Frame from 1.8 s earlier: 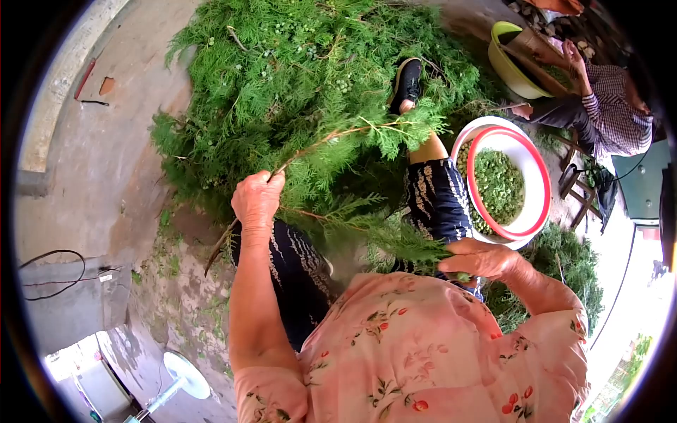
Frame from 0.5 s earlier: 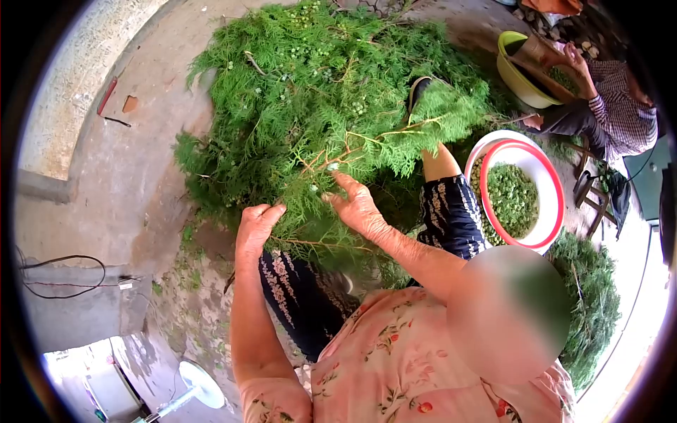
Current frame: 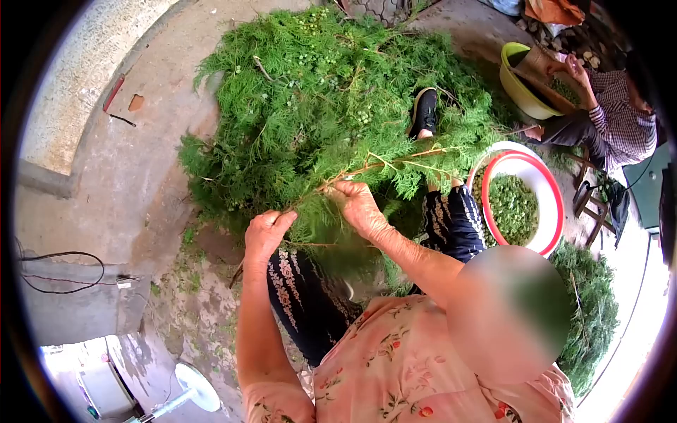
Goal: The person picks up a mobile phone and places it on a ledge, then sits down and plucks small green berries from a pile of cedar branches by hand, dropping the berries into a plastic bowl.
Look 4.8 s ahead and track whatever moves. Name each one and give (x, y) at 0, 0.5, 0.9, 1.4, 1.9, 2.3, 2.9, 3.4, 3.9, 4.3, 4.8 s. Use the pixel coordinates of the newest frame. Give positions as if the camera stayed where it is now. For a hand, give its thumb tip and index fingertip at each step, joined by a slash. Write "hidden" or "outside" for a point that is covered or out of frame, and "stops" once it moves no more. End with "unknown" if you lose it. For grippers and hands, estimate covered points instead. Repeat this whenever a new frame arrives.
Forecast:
long forked cedar branch: (344, 178) (343, 169) (355, 174) (352, 141) (329, 129) (338, 150) (381, 159) (388, 175) (392, 183) (391, 179) (390, 185)
left hand: (292, 216)/(282, 229) (312, 198)/(304, 180) (324, 190)/(310, 186) (325, 163)/(304, 176) (302, 137)/(292, 147) (323, 168)/(295, 170) (353, 188)/(341, 180) (357, 190)/(350, 189) (362, 194)/(348, 188) (363, 203)/(348, 198) (369, 210)/(351, 217)
right hand: (328, 192)/(325, 196) (311, 207)/(304, 199) (318, 202)/(312, 198) (339, 209)/(338, 223) (472, 200)/(462, 209) (524, 189)/(526, 180) (368, 192)/(357, 186) (361, 202)/(360, 197) (360, 213)/(354, 202) (352, 221)/(349, 207) (364, 246)/(358, 223)

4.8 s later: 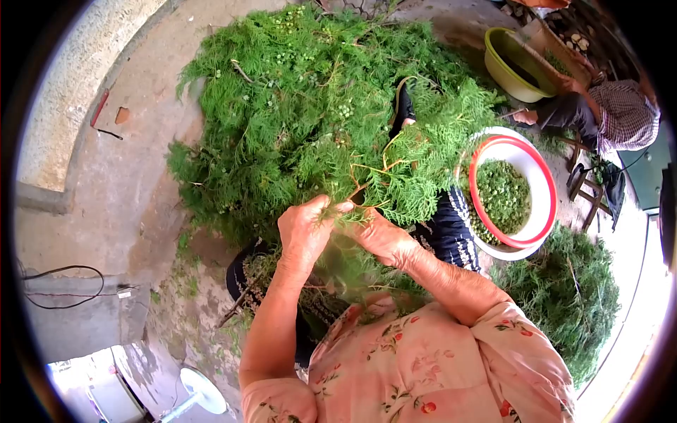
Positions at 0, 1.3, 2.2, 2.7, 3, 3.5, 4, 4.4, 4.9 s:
long forked cedar branch: (370, 178) (364, 176) (312, 145) (317, 177) stops
small cedar sprig with berries: hidden hidden (354, 186) (348, 204) (337, 240) (330, 260) (427, 236) (391, 229) (378, 210)
left hand: (343, 205)/(327, 213) (327, 197)/(323, 182) (273, 164)/(272, 148) (345, 194)/(342, 189) (335, 229)/(334, 235) (332, 242)/(323, 246) (302, 228)/(306, 220) (359, 215)/(365, 207) (333, 192)/(343, 200)
right hand: (341, 241)/(335, 218) (333, 204)/(325, 201) (357, 193)/(358, 210) (349, 207)/(346, 213) (339, 248)/(339, 243) (341, 264)/(343, 263) (424, 208)/(423, 231) (391, 206)/(389, 235) (375, 190)/(372, 213)

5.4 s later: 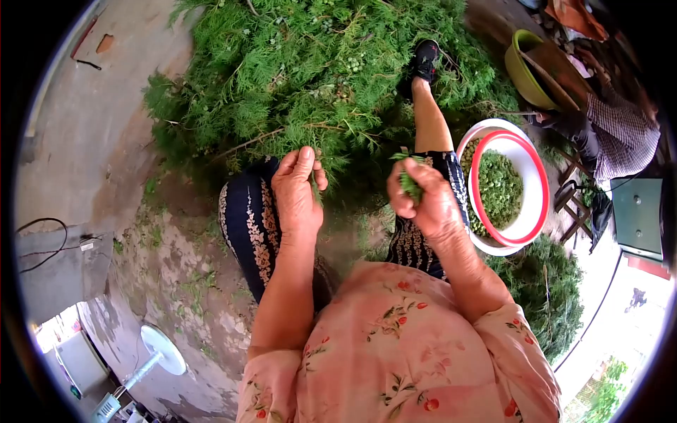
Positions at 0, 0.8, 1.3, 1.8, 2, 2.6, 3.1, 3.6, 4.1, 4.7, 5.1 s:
long forked cedar branch: (307, 129) (307, 129) (307, 129) (307, 129) (309, 123) (294, 84) (254, 88) (250, 78) (283, 75) (308, 105) (295, 85)
left hand: (305, 147)/(312, 153) (362, 224)/(366, 211) (301, 127)/(299, 112) (275, 102)/(271, 95) (271, 101)/(265, 93) (267, 86)/(264, 83) (225, 89)/(228, 89) (219, 89)/(223, 92) (249, 98)/(252, 102) (278, 106)/(266, 106) (264, 100)/(249, 112)
right hand: (411, 160)/(402, 176) (533, 210)/(530, 208) (403, 126)/(400, 130) (349, 140)/(353, 134) (342, 121)/(347, 116) (315, 62)/(318, 51) (316, 152)/(313, 142) (296, 181)/(290, 183) (297, 104)/(289, 86) (284, 117)/(283, 114) (274, 121)/(279, 122)

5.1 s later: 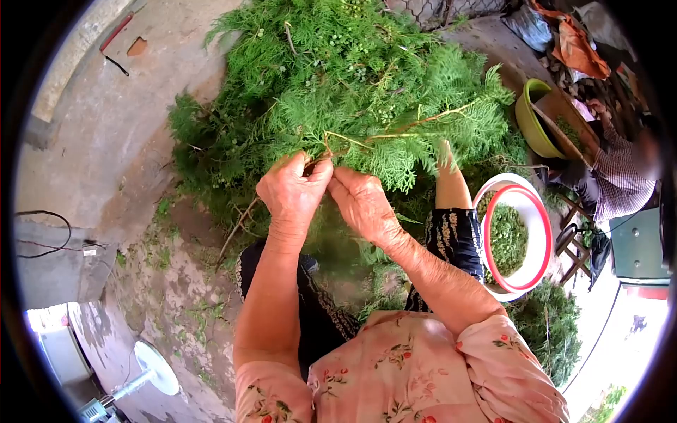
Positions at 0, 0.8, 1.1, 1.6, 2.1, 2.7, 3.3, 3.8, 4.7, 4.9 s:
long forked cedar branch: (349, 146) (332, 146) (283, 128) (294, 139) (318, 141) (349, 163) (315, 150) (307, 130) (285, 144) (248, 157)
left hand: (320, 157)/(304, 167) (306, 151)/(298, 170) (264, 136)/(263, 162) (273, 139)/(268, 163) (299, 150)/(285, 174) (334, 175)/(310, 190) (297, 143)/(276, 168) (286, 140)/(277, 165) (269, 143)/(268, 151) (224, 142)/(227, 150)
right hand: (332, 182)/(335, 182) (417, 247)/(425, 255) (526, 232)/(533, 217) (456, 193)/(451, 186) (323, 197)/(338, 185) (328, 209)/(326, 213) (343, 271)/(337, 280) (414, 276)/(405, 282) (428, 234)/(428, 221) (401, 249)/(399, 238)

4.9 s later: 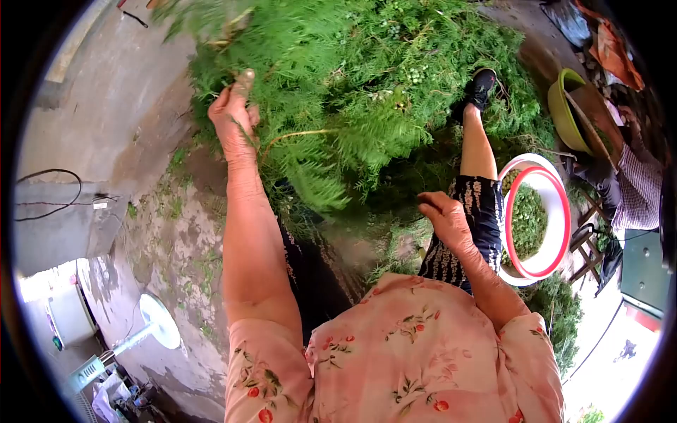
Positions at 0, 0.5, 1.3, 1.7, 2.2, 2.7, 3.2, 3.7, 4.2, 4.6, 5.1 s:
long forked cedar branch: (270, 95) (245, 138) (265, 125) (353, 121) (466, 107) (574, 210) (554, 346) hidden hidden hidden hidden
left hand: (245, 74)/(248, 84) (176, 119)/(202, 115) (279, 82)/(295, 87) (347, 108)/(340, 104) (310, 88)/(316, 89) (336, 87)/(340, 89) (327, 87)/(334, 87) (286, 75)/(292, 74) (269, 66)/(272, 64) (279, 60)/(283, 59) (296, 67)/(302, 64)
right hand: (423, 208)/(422, 196) (413, 189)/(411, 166) (418, 211)/(416, 212) (451, 220)/(449, 231) (498, 227)/(490, 236) (553, 289)/(546, 296) (558, 384)/(552, 382) (493, 170)/(489, 164) (397, 108)/(397, 107) (397, 135)/(408, 126) (422, 141)/(420, 145)

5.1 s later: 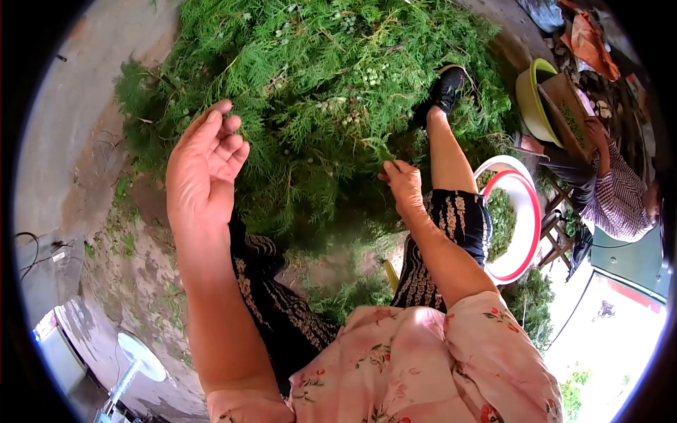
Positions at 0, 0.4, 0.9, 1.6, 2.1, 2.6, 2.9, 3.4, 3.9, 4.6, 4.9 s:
small cedar twig: (379, 150) (334, 262) hidden hidden hidden hidden hidden hidden hidden hidden hidden
bushy cedar branch: hidden (316, 170) (316, 170) (330, 180) (409, 109) (464, 18) (376, 16) (363, 35) stops
leafy cedar branch: hidden hidden hidden hidden hidden hidden hidden (241, 146) (241, 146) (243, 136) (263, 145)
left hand: (213, 114)/(223, 104) (220, 120)/(232, 114) (190, 118)/(203, 111) (164, 127)/(172, 121) (149, 133)/(158, 124) (140, 140)/(149, 129) (140, 143)/(147, 133) (136, 147)/(145, 137) (142, 141)/(153, 128) (136, 146)/(145, 136) (122, 162)/(130, 150)
right hand: (385, 164)/(382, 167) (348, 268)/(341, 261) (317, 162)/(320, 154) (342, 129)/(344, 124) (428, 8)/outside outside (423, 17)/(424, 7) (276, 137)/(273, 125) (285, 169)/(273, 149) (320, 117)/(305, 113) (361, 129)/(348, 127)

